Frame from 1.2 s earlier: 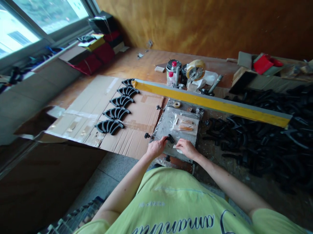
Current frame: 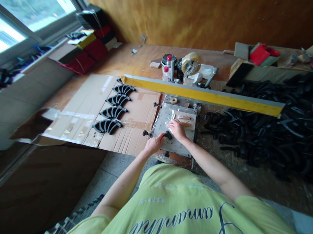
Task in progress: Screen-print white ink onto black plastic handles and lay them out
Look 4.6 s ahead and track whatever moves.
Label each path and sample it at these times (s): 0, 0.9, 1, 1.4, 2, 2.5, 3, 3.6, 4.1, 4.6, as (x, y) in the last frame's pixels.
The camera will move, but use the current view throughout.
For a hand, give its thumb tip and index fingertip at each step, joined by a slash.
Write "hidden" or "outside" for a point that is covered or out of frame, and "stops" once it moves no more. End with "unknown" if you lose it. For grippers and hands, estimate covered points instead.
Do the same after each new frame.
screen printing frame with green mesh: (193, 94) (193, 94) (193, 94) (193, 94) (193, 94) (193, 94) (177, 124) (174, 130) (175, 130) (179, 126)
small wooden squeegee: (188, 83) (188, 83) (188, 83) (188, 83) (188, 83) (188, 83) (188, 83) (184, 104) (172, 111) (180, 83)
white wiping rag: (170, 125) (206, 90) (206, 90) (206, 90) hidden hidden hidden hidden hidden hidden
black plastic handle: (167, 135) (204, 127) (206, 124) (220, 116) hidden hidden hidden hidden hidden hidden
black plastic handle: hidden hidden hidden (262, 119) (203, 114) (177, 117) hidden hidden hidden hidden
left hand: (164, 138)/(164, 134) (203, 129)/(201, 131) (208, 125)/(206, 128) (218, 119)/(212, 118) (169, 136)/(170, 135) (147, 120)/(151, 119) (143, 108)/(154, 109) (156, 127)/(156, 122) (156, 126)/(156, 122) (146, 111)/(154, 112)
right hand: (169, 126)/(170, 127) (208, 112)/(208, 104) (210, 120)/(208, 115) (227, 128)/(224, 120) (186, 120)/(187, 115) (176, 116)/(173, 111) (205, 111)/(203, 110) (185, 106)/(185, 105) (182, 117)/(179, 118) (197, 92)/(199, 85)

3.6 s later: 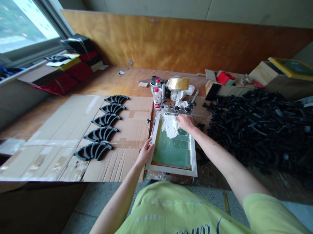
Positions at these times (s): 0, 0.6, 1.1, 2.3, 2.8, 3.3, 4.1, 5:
screen printing frame with green mesh: (173, 144) (173, 145) (177, 140) (178, 111) (181, 123) (177, 132) (172, 144) (186, 113)
small wooden squeegee: (178, 120) (173, 129) (183, 109) (183, 109) (183, 109) (183, 109) (174, 130) (175, 102)
black plastic handle: hidden hidden hidden (192, 134) (179, 134) hidden hidden (178, 132)
left hand: (154, 144)/(152, 139) (154, 144)/(152, 139) (146, 131)/(152, 131) (142, 136)/(142, 142) (144, 112)/(153, 115) unknown
right hand: (178, 120)/(177, 120) (177, 131)/(175, 133) (187, 109)/(187, 103) (190, 131)/(192, 132) (180, 130)/(186, 127) (194, 118)/(193, 113) (177, 131)/(175, 133) (179, 135)/(178, 133)

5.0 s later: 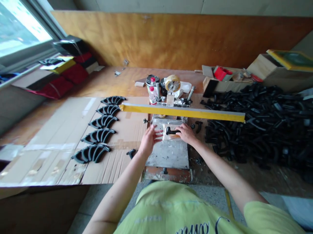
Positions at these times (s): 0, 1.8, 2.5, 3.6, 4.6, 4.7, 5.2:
screen printing frame with green mesh: (179, 112) (179, 112) hidden (169, 143) (175, 111) stops
small wooden squeegee: (170, 101) (170, 101) (170, 101) (169, 115) (171, 100) stops
black plastic handle: (173, 131) (127, 159) stops
black plastic handle: hidden (172, 132) hidden hidden (124, 164) (120, 169) (121, 163)
black plastic handle: hidden hidden hidden hidden hidden (209, 130) (173, 132)
left hand: (153, 125)/(157, 125) (130, 130)/(134, 132) unknown
right hand: (176, 134)/(175, 132) (178, 134)/(174, 132) (179, 115)/(178, 107) (169, 118)/(166, 109) (199, 137)/(195, 137) (208, 136)/(204, 137) (177, 133)/(173, 132)

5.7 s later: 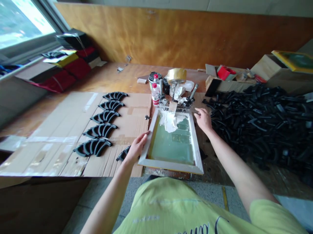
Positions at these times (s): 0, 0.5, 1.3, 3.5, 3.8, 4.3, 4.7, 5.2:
screen printing frame with green mesh: (172, 138) (170, 139) (171, 139) (174, 133) (171, 139) (172, 140) (172, 140) (185, 108)
small wooden squeegee: (173, 107) (176, 116) (171, 123) (174, 104) (172, 110) (171, 123) (172, 112) (175, 98)
left hand: (147, 134)/(149, 132) (151, 141)/(150, 136) (151, 140)/(149, 135) (142, 121)/(151, 125) (152, 143)/(147, 136) (150, 143)/(148, 137) (150, 142)/(148, 135) (139, 100)/(150, 103)
right hand: (193, 115)/(191, 109) (176, 117)/(176, 116) (172, 125)/(170, 123) (190, 122)/(187, 120) (173, 114)/(172, 109) (175, 125)/(173, 126) (172, 116)/(169, 109) (184, 127)/(183, 123)

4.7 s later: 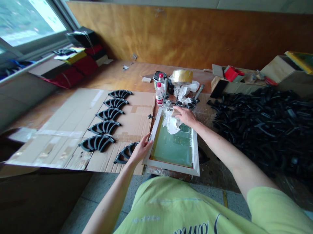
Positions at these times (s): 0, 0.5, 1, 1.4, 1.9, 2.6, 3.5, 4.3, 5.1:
screen printing frame with green mesh: (174, 141) (190, 109) (190, 110) (190, 110) (190, 110) (190, 110) (190, 110) (190, 110) (178, 133)
small wooden squeegee: (176, 112) (180, 99) stops
black plastic handle: (137, 147) (137, 147) (137, 147) (130, 150) (131, 146) (143, 97) stops
black plastic handle: (132, 148) (132, 148) (132, 148) (124, 154) (126, 150) (139, 97) (139, 95) stops
black plastic handle: (127, 152) (127, 152) (127, 152) (119, 159) (120, 154) (134, 97) (135, 95) stops
black plastic handle: (121, 157) (121, 157) (121, 157) (113, 165) (112, 160) (128, 99) (130, 96) stops
black plastic handle: hidden (178, 129) (138, 156) (133, 148) (136, 144) (148, 98) (147, 95) stops
left hand: (152, 141)/(150, 134) (144, 99)/(155, 103) (131, 153)/(137, 157) (117, 165)/(124, 172) (129, 156)/(126, 156) (138, 102)/(137, 102) (137, 122)/(137, 121) (144, 134)/(143, 132) (144, 117)/(152, 120)
right hand: (176, 117)/(173, 109) (187, 128)/(187, 124) (140, 159)/(139, 155) (132, 158)/(135, 154) (132, 157)/(135, 154) (141, 105)/(144, 104) unknown

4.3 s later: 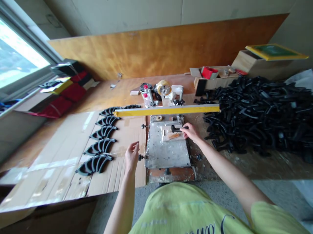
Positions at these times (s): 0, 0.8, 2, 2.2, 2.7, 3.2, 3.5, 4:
screen printing frame with green mesh: (167, 110) (167, 134) (167, 144) (167, 135) (165, 111) (165, 111) (165, 111) (168, 142)
small wooden squeegee: (166, 102) (166, 102) (161, 117) (164, 105) stops
black plastic handle: (178, 129) hidden hidden hidden (155, 141) (136, 150) (137, 153) (137, 153)
black plastic handle: hidden hidden hidden hidden hidden (209, 128) (175, 131) hidden
left hand: (139, 144)/(139, 143) (133, 127)/(143, 129) (148, 143)/(146, 139) (137, 129)/(143, 128) (159, 140)/(163, 144) (137, 150)/(136, 158) (132, 125)/(139, 129) (141, 139)/(146, 138)
right hand: (181, 129)/(182, 129) (187, 121)/(185, 120) (166, 124)/(162, 117) (181, 108)/(180, 104) (166, 143)/(164, 142) (210, 129)/(206, 129) (179, 132)/(174, 131) (188, 123)/(187, 123)

